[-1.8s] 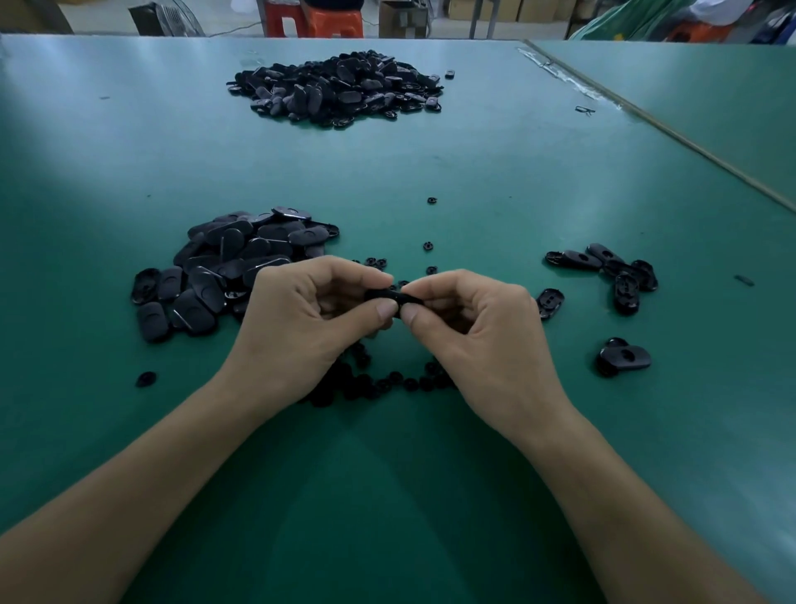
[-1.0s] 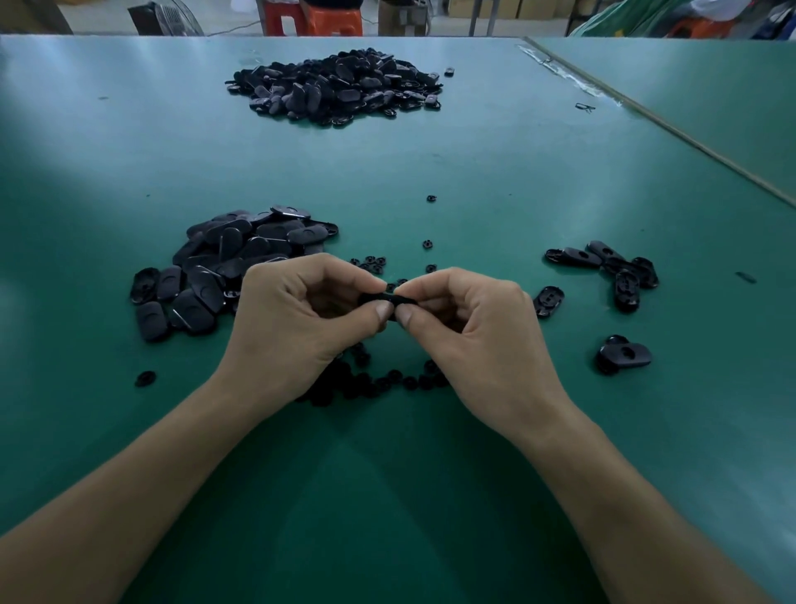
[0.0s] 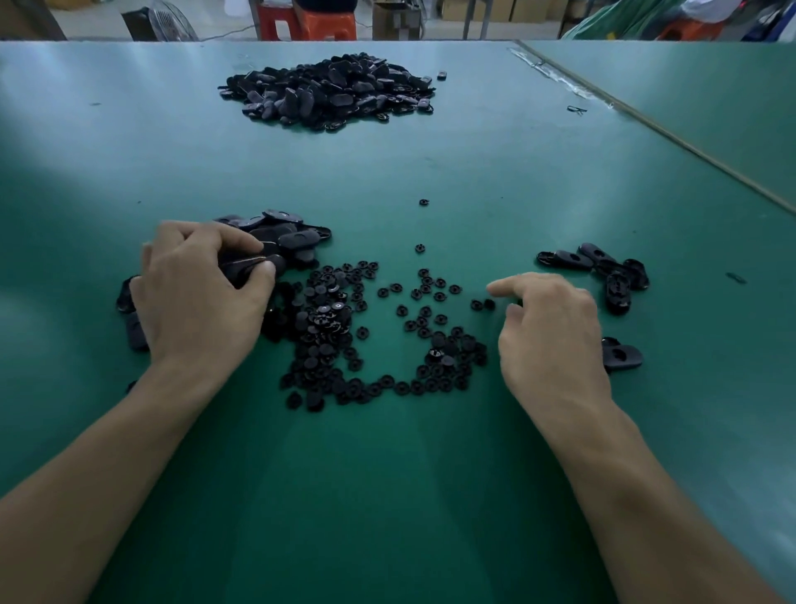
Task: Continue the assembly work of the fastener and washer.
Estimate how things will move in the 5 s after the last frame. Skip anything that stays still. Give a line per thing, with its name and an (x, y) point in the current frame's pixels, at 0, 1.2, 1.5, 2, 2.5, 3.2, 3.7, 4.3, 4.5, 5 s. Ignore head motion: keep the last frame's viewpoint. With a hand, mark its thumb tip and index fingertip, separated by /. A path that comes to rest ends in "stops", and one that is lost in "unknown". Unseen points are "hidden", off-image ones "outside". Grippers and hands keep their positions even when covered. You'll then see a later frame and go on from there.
black oval plastic fastener: hidden (461, 306) (439, 289) (380, 296) (376, 306) (345, 284) (352, 275) (365, 280) (371, 287) (374, 300)
small black round washer: hidden hidden hidden hidden hidden hidden (410, 324) (408, 294) (399, 289) (391, 296)
left hand: (272, 259)/(263, 244) (327, 270)/(322, 273) (348, 279)/(339, 272) (379, 293)/(379, 270) (399, 313)/(365, 299) (353, 271)/(343, 248) (345, 267)/(342, 249) (363, 288)/(358, 257) (364, 294)/(367, 268) (379, 311)/(383, 286)
right hand: (527, 314)/(493, 280) (441, 306)/(455, 282) (438, 279)/(451, 270) (401, 302)/(385, 290) (402, 309)/(385, 277) (425, 310)/(419, 304) (418, 311)/(412, 310) (407, 298)/(401, 291) (400, 294)/(397, 293) (394, 304)/(389, 297)

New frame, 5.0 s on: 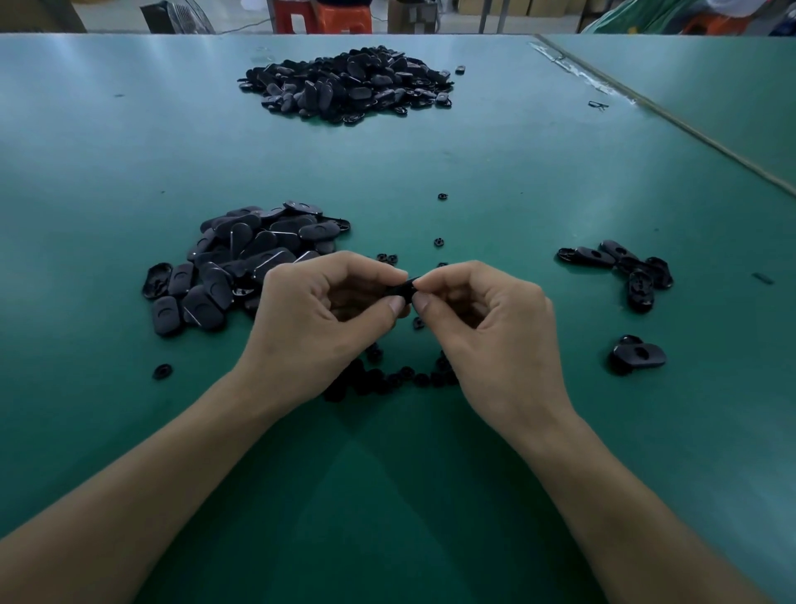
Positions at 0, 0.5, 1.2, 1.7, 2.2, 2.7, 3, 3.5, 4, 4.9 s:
black oval plastic fastener: (399, 290) (401, 293) (399, 280) (397, 289) (380, 288) (398, 293) (398, 296) (392, 299) (293, 249) hidden
left hand: (400, 302)/(406, 277) (403, 302)/(411, 278) (384, 285)/(389, 263) (396, 305)/(403, 277) (394, 298)/(398, 272) (404, 307)/(394, 263) (406, 312)/(400, 272) (400, 315)/(390, 274) (302, 241)/(309, 225) (342, 273)/(342, 274)
right hand: (415, 295)/(411, 288) (417, 296)/(414, 295) (425, 277)/(427, 276) (410, 297)/(405, 293) (403, 305)/(391, 284) (411, 304)/(410, 300) (412, 304)/(413, 308) (407, 305)/(407, 305) (465, 281)/(452, 273) (549, 287)/(547, 252)

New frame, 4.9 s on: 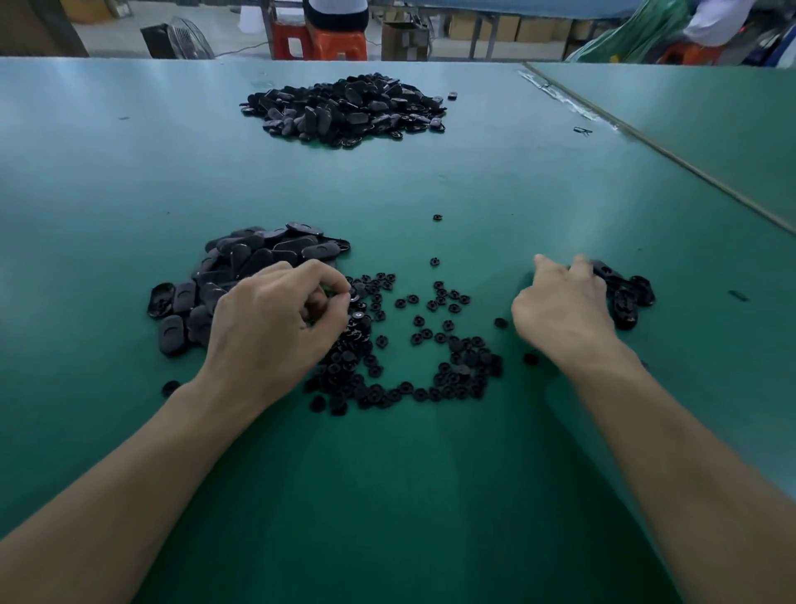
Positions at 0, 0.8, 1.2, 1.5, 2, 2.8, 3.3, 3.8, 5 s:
black oval plastic fastener: hidden (533, 280) (533, 277) (549, 281) (533, 284) (492, 277) (406, 310) (396, 297) (402, 306)
left hand: (344, 293)/(344, 294) (344, 292)/(343, 292) (344, 292)/(343, 292) (344, 291)/(343, 292) (346, 294)/(344, 294) (344, 281)/(341, 281) (404, 300)/(403, 283) (381, 289)/(386, 281) (388, 312)/(395, 298)
right hand: (540, 304)/(538, 271) (533, 281)/(528, 259) (530, 277)/(537, 272) (533, 275)/(560, 248) (522, 272)/(536, 272) (494, 275)/(500, 279) (414, 315)/(408, 293) (442, 301)/(434, 285) (415, 322)/(396, 308)

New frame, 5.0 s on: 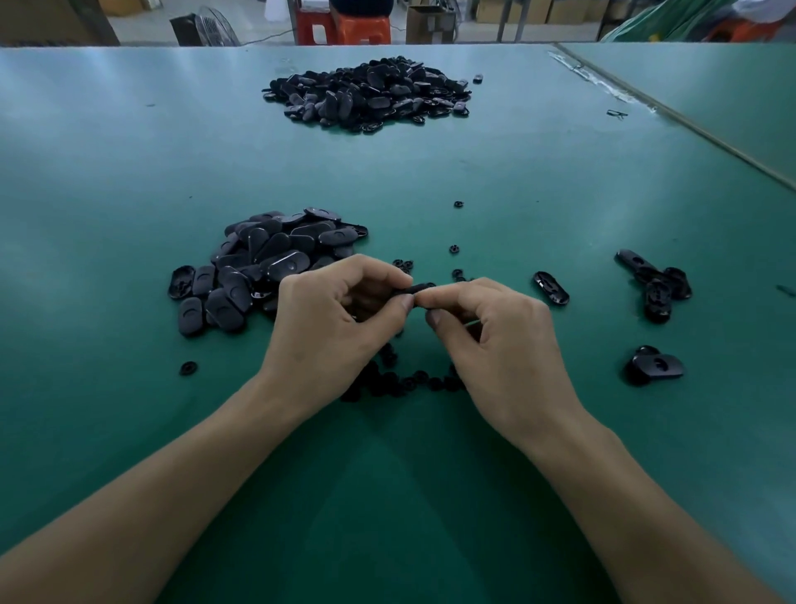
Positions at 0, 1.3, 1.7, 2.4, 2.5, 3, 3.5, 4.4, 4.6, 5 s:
black oval plastic fastener: (418, 291) (416, 295) (417, 296) (414, 297) (412, 297) (404, 294) (415, 294) (412, 299) (408, 300) (312, 252)
left hand: (404, 298)/(412, 284) (412, 301)/(422, 282) (416, 305)/(427, 283) (420, 300)/(429, 276) (419, 302)/(427, 280) (416, 301)/(421, 280) (418, 307)/(414, 276) (410, 309)/(410, 287) (408, 304)/(408, 282) (323, 236)/(324, 228)
right hand: (432, 310)/(412, 295) (429, 303)/(424, 300) (430, 302)/(425, 300) (431, 302)/(421, 300) (432, 302)/(423, 298) (431, 305)/(415, 285) (428, 304)/(422, 285) (423, 305)/(417, 296) (428, 304)/(416, 290) (519, 281)/(516, 237)

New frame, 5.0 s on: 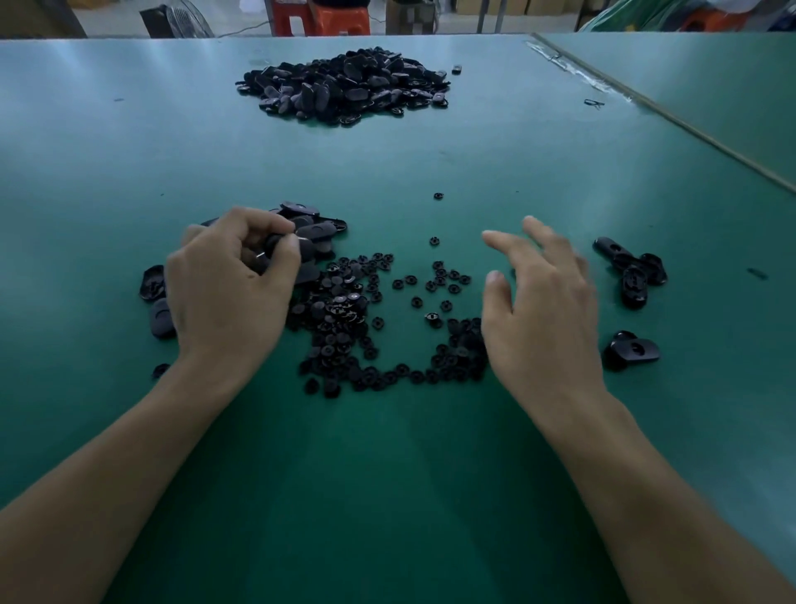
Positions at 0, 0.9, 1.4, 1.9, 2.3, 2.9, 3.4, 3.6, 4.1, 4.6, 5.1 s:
black oval plastic fastener: (516, 272) (487, 261) (404, 292) (398, 286) (374, 268) (370, 253) (370, 255) (373, 256) (377, 260) (381, 269) (387, 280)
small black round washer: hidden hidden hidden hidden hidden hidden (423, 310) (426, 298) (419, 289) (412, 279) (392, 294)
left hand: (297, 230)/(298, 222) (366, 262)/(360, 269) (384, 272)/(390, 275) (392, 278)/(380, 239) (393, 276)/(376, 281) (367, 263)/(373, 219) (369, 266)/(370, 237) (368, 268)/(375, 235) (365, 268)/(375, 228) (371, 272)/(380, 253) (386, 286)/(392, 264)
right hand: (498, 271)/(494, 227) (516, 272)/(479, 268) (412, 296)/(405, 292) (391, 296)/(392, 285) (405, 286)/(395, 287) (427, 296)/(425, 296) (427, 302)/(425, 308) (428, 294)/(430, 306) (432, 275)/(431, 291) (429, 282)/(416, 278) (399, 301)/(392, 296)

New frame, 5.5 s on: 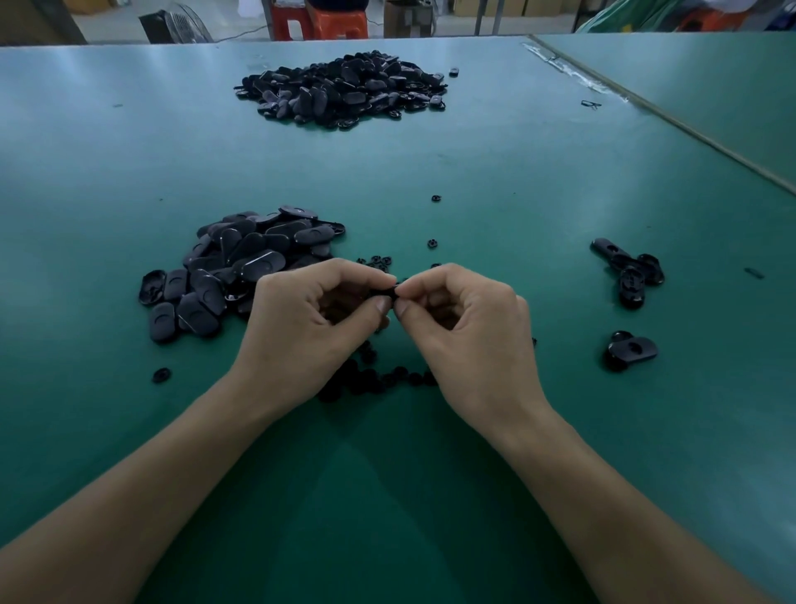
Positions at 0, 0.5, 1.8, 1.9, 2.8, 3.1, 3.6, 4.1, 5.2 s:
black oval plastic fastener: (384, 293) (387, 292) (383, 292) (386, 293) (366, 286) (291, 272) (286, 271) hidden hidden
left hand: (384, 298)/(396, 277) (385, 303)/(395, 280) (388, 304)/(390, 264) (390, 303)/(388, 266) (363, 285)/(364, 267) (325, 255)/(322, 253) (295, 265)/(286, 256) (331, 272)/(324, 272) (390, 299)/(389, 260)
right hand: (397, 301)/(392, 297) (400, 299)/(395, 296) (401, 300)/(393, 285) (401, 300)/(395, 289) (407, 295)/(395, 277) (521, 289)/(537, 252) (543, 291)/(540, 265) (565, 267)/(545, 255) (402, 301)/(396, 296)

